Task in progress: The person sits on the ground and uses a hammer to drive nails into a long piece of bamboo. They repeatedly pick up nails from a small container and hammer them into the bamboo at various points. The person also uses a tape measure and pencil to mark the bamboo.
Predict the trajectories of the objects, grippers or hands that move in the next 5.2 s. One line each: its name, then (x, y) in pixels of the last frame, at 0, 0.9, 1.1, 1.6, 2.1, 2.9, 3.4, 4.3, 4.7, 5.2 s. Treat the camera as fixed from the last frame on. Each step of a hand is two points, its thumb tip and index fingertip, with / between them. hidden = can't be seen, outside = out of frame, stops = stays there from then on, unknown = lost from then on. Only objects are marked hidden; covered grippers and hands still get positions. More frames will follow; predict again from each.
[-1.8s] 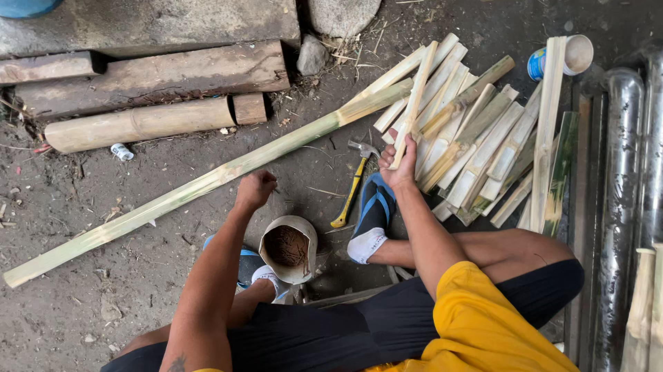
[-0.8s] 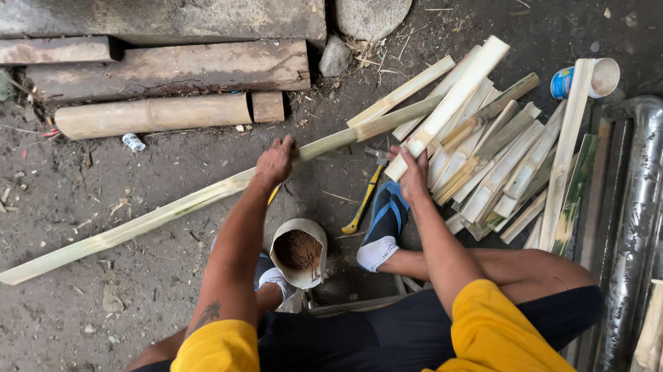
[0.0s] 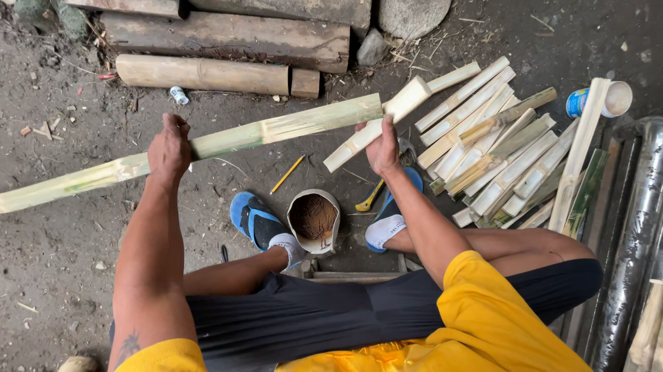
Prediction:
long green bamboo strip: (192, 150) (195, 159) (199, 162) (202, 158) (186, 161) (194, 158) (196, 163) (190, 168) (191, 168) (187, 172)
short pale bamboo slat: (377, 124) (367, 130) (363, 137) hidden hidden hidden (366, 141) stops
yellow-handled claw hammer: (379, 185) (379, 185) (379, 185) (379, 185) (379, 185) (387, 178) (412, 165) (425, 155) (384, 138) (381, 134)
small rusty nail: hidden (347, 133) (347, 140) (355, 140) (357, 144) (359, 146) (357, 139) (354, 109) (360, 111) (359, 113)
left hand: (186, 127)/(179, 126) (337, 131)/(334, 125) (339, 142)/(337, 135) (352, 143)/(348, 137) (354, 148)/(350, 140) (355, 146)/(352, 140) (357, 140)/(351, 136) (357, 106)/(359, 100) stops
right hand: (389, 119)/(371, 113) (354, 135)/(364, 119) (351, 135)/(361, 116) (361, 137)/(365, 116) (363, 139)/(370, 111) (379, 160)/(396, 163) (400, 156)/(411, 133) (426, 157)/(435, 115) (404, 161)/(389, 111) (404, 159)/(385, 106)

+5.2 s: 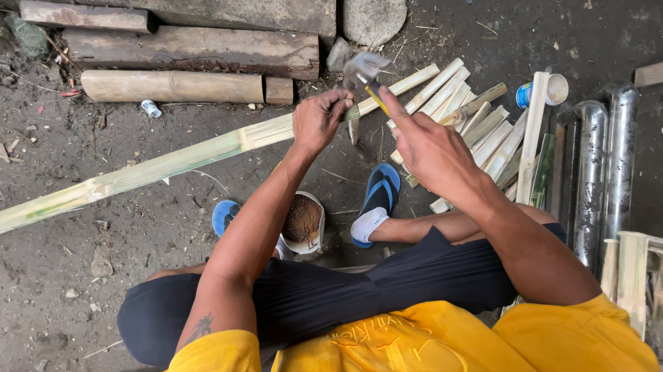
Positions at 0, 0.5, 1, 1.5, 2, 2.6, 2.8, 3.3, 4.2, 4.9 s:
yellow-handled claw hammer: (388, 109) (413, 136) (402, 142) (395, 106) (404, 107) (388, 119) (416, 106) (436, 127) (395, 102) (377, 101)
left hand: (351, 98)/(351, 90) (352, 122)/(345, 88) (352, 120)/(345, 88) (354, 124)/(348, 90) (352, 123)/(347, 89) (355, 126)/(349, 95) (355, 125)/(348, 95) (355, 121)/(343, 82) (357, 119)/(339, 67) (311, 234)/(318, 228)
right hand: (399, 139)/(384, 88) (411, 132)/(418, 96) (398, 146)/(406, 108) (409, 134)/(392, 90) (409, 126)/(408, 82) (404, 145)/(388, 105) (417, 133)/(422, 92) (419, 134)/(450, 106) (401, 126)/(401, 89) (357, 99)/(362, 106)

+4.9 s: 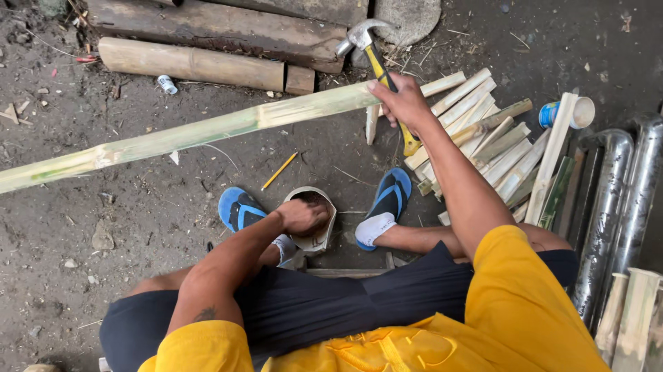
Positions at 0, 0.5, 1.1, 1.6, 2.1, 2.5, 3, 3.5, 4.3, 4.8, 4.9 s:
short pale bamboo slat: (372, 123) (368, 123) (366, 119) (361, 116) (361, 117) (361, 117) (366, 113) (366, 115) (368, 112) (361, 113) (358, 114)
yellow-handled claw hammer: (387, 88) (387, 101) (385, 98) (430, 113) (398, 108) (402, 108) (463, 109) (463, 126) (454, 123) (422, 143) (402, 154)
left hand: (313, 221)/(321, 216) (307, 213)/(306, 215) (353, 91)/(356, 85) (359, 81)/(360, 77) (363, 83)/(363, 75) (364, 83)/(364, 78) (357, 110)/(347, 69) (354, 104)/(344, 79) (341, 83)/(341, 81) (250, 145)/(245, 97) (205, 159)/(196, 121)
right hand: (367, 85)/(372, 92) (369, 92)/(373, 101) (367, 86)/(368, 94) (435, 129)/(444, 76) (415, 143)/(410, 92) (418, 137)/(416, 86) (455, 145)/(482, 110) (441, 136)/(486, 111) (440, 134)/(469, 102) (416, 151)/(422, 146) (400, 164)/(407, 157)

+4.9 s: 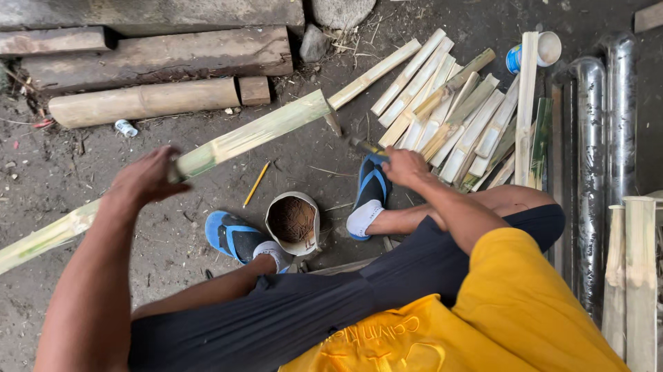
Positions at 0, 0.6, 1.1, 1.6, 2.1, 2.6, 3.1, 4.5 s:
long green bamboo strip: (171, 173) (183, 196) (190, 169) (235, 157) (236, 124) (235, 137) (234, 140) (252, 147)
short pale bamboo slat: (333, 123) (338, 115) (343, 110) (392, 47) hidden hidden hidden (398, 91)
short brownish bamboo slat: (454, 85) (454, 85) (454, 85) (459, 93) (318, 120) (287, 133) hidden hidden
yellow-handled claw hammer: (381, 155) (366, 170) stops
left hand: (190, 192)/(177, 157) (149, 220)/(135, 198) (146, 195)/(134, 184) (234, 179)/(225, 145) (262, 136)/(247, 95) (273, 141)/(263, 107) (274, 147)/(265, 107) (291, 220)/(286, 223)
right hand: (384, 165)/(390, 157) (353, 123)/(347, 113) (359, 100)/(354, 84) (435, 129)/(426, 115) (329, 135)/(317, 115) (286, 137)/(284, 126) (292, 134)/(287, 124) (292, 153)/(279, 117)

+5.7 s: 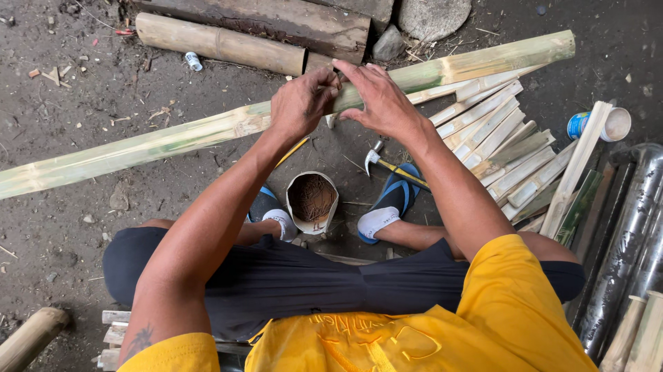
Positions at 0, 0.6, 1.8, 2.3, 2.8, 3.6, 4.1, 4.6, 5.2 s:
long green bamboo strip: (290, 111) (297, 107) (281, 114) (274, 117) (275, 113) (273, 111) (267, 115) (262, 116) (259, 118)
short pale bamboo slat: (497, 81) (495, 79) (497, 76) (501, 68) (496, 71) (491, 70) (487, 61) (487, 63) (492, 56)
yellow-handled claw hammer: (402, 174) (402, 174) (372, 101) (381, 107) (386, 113) (377, 148) (398, 154) (386, 92) (443, 80)
left hand: (335, 90)/(333, 84) (332, 89)/(331, 87) (337, 87)/(333, 86) (336, 86)/(331, 84) (342, 112)/(332, 77) (337, 107)/(332, 80) stops
right hand: (341, 121)/(335, 59) (360, 116)/(372, 106) (384, 144)/(376, 86) (384, 143)/(393, 88) (388, 149)/(395, 99) (374, 143)/(385, 116) (394, 171)/(406, 131) (391, 125)/(393, 69) (426, 122)/(460, 75)

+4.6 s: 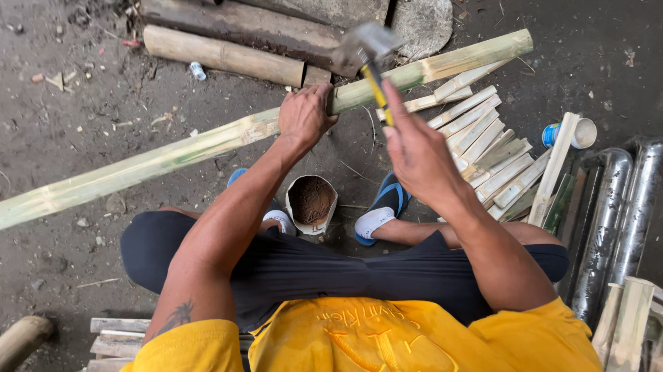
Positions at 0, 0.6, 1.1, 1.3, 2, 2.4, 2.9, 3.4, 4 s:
long green bamboo strip: (269, 123) (267, 125) (270, 121) (273, 115) (267, 126) (271, 124) (288, 122) stops
yellow-handled claw hammer: (382, 101) (434, 87) (368, 111) (376, 105) (382, 96) (373, 105) (390, 116) (389, 122) (380, 116)
left hand: (336, 118)/(330, 89) (336, 117)/(327, 96) (338, 112)/(328, 90) (326, 122)/(313, 93) (306, 110)/(309, 102) (305, 113)/(310, 105) (318, 211)/(312, 211) (318, 226)/(312, 229) (332, 116)/(345, 104)
right hand: (387, 131)/(389, 80) (420, 125)/(449, 81) (375, 146)/(378, 100) (378, 138)/(380, 93) (391, 134)/(400, 91) (378, 135)/(379, 91) (391, 146)/(400, 107) (389, 148)/(399, 109) (380, 144)/(389, 104)

